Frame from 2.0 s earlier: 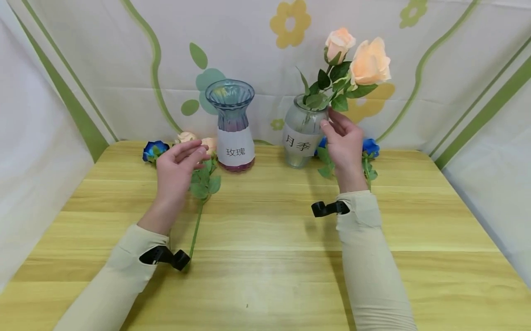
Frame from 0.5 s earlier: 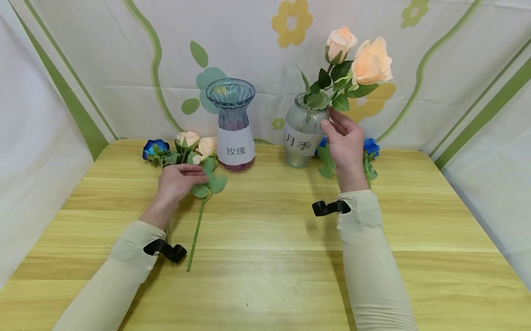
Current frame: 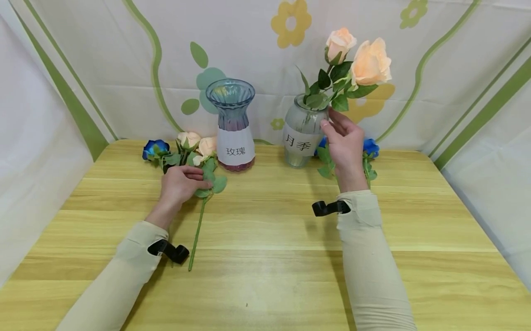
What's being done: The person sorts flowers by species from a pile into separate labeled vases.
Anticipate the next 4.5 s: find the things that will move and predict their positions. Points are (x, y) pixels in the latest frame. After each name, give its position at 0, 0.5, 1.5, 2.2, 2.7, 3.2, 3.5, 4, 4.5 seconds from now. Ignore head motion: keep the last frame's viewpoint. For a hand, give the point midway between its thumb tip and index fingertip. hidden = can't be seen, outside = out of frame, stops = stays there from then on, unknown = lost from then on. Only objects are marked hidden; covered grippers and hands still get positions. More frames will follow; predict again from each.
large peach rose with green stem: (208, 184) (209, 183) (210, 184) (210, 181) (210, 177) (210, 164) (208, 154) (206, 135) (210, 118)
left hand: (206, 179) (206, 180) (207, 182) (205, 176) (204, 170) (205, 159) (203, 149) (201, 128) (206, 116)

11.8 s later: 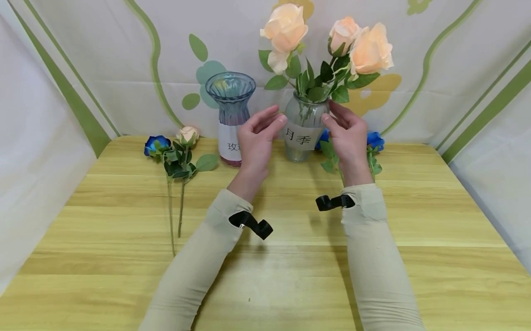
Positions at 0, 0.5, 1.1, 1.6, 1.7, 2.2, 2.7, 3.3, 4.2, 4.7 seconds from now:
left hand: (281, 110) (274, 112) (251, 113) (226, 124) (220, 125) (194, 126) (182, 129) (177, 142) (184, 163) (188, 168)

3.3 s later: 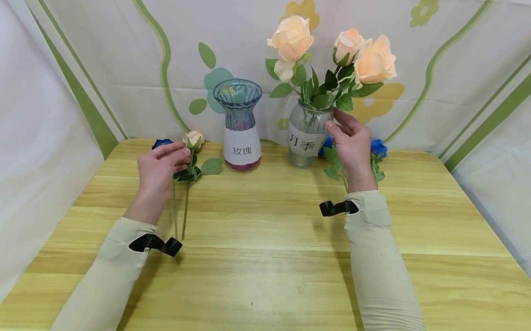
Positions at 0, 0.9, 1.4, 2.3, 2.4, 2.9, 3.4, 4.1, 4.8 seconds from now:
small peach rose with dark leaves: (188, 179) (188, 179) (195, 179) (200, 174) (200, 171) (201, 161) (199, 150) (199, 127) (194, 99)
left hand: (185, 146) (189, 166) (193, 171) (196, 168) (196, 166) (195, 158) (194, 149) (192, 127) (195, 106)

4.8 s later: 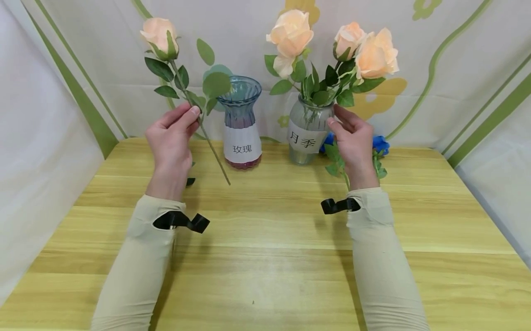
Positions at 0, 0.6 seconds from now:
small peach rose with dark leaves: (187, 96) (198, 80)
left hand: (194, 104) (205, 85)

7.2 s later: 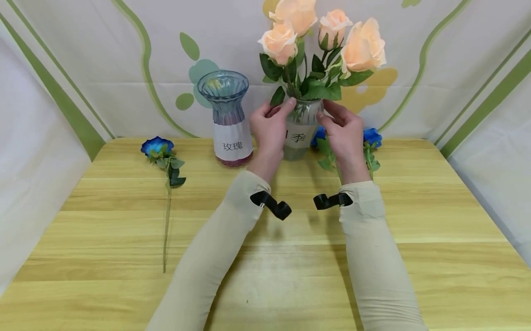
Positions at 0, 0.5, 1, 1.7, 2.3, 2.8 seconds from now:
left hand: (290, 95) (273, 99) (187, 64) (207, 77) stops
right hand: (322, 104) (323, 105) (323, 105) (324, 105) (328, 105) (359, 112)

